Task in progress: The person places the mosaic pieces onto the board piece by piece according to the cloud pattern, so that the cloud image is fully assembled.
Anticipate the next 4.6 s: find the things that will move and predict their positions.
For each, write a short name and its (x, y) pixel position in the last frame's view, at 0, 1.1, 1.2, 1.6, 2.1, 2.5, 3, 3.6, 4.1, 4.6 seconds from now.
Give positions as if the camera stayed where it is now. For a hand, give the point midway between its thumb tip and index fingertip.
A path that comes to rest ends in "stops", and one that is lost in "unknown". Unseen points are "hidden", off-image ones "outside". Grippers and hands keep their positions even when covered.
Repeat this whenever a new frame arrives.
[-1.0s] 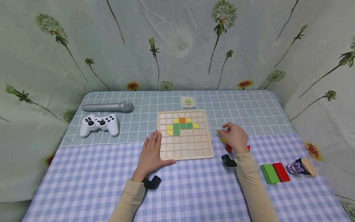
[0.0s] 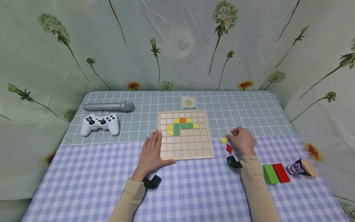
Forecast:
green square tile: (230, 135) (183, 132) stops
green square tile: (238, 140) (238, 140) (238, 140) (238, 140) (238, 140) (238, 140) (238, 140) (227, 135) (194, 132) (190, 132)
right hand: (229, 136) (182, 131) (182, 131) (183, 132) (214, 133) (235, 139) (238, 141) (227, 136) (194, 133) (189, 132)

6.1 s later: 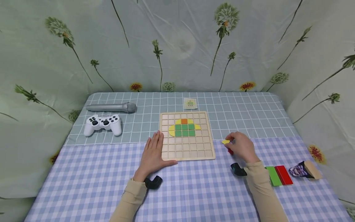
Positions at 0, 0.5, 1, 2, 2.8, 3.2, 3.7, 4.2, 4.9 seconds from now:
yellow quarter-circle tile: (226, 142) (222, 136) (206, 131) (198, 132) stops
red triangle tile: (230, 148) (230, 148) (230, 148) (230, 148) (230, 148) (230, 147) (231, 147) (224, 145) (184, 138)
right hand: (225, 144) (220, 138) (205, 132) (199, 128) (199, 134) (220, 139) (229, 150) (223, 145) (183, 139)

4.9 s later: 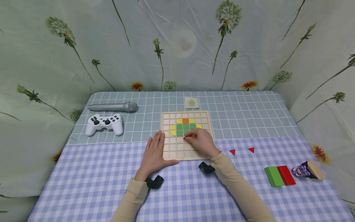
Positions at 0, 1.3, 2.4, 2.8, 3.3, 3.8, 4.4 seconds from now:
red triangle tile: (233, 152) (233, 152) (231, 151) (232, 150) (233, 150) (232, 151) (201, 140)
right hand: (184, 139) (196, 142) (231, 155) (232, 153) (232, 154) (231, 153) (200, 142)

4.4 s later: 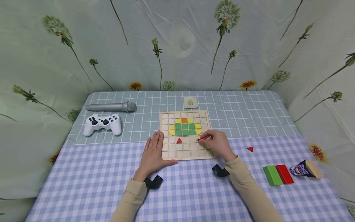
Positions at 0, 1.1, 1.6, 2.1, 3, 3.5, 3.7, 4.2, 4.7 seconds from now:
red triangle tile: (200, 139) (185, 141) stops
red triangle tile: (251, 149) (251, 149) hidden hidden (244, 148) (233, 145) (221, 141) (197, 138) (192, 140)
right hand: (199, 141) (185, 142) (220, 139) (248, 147) (244, 151) (233, 147) (220, 144) (194, 140) (190, 139)

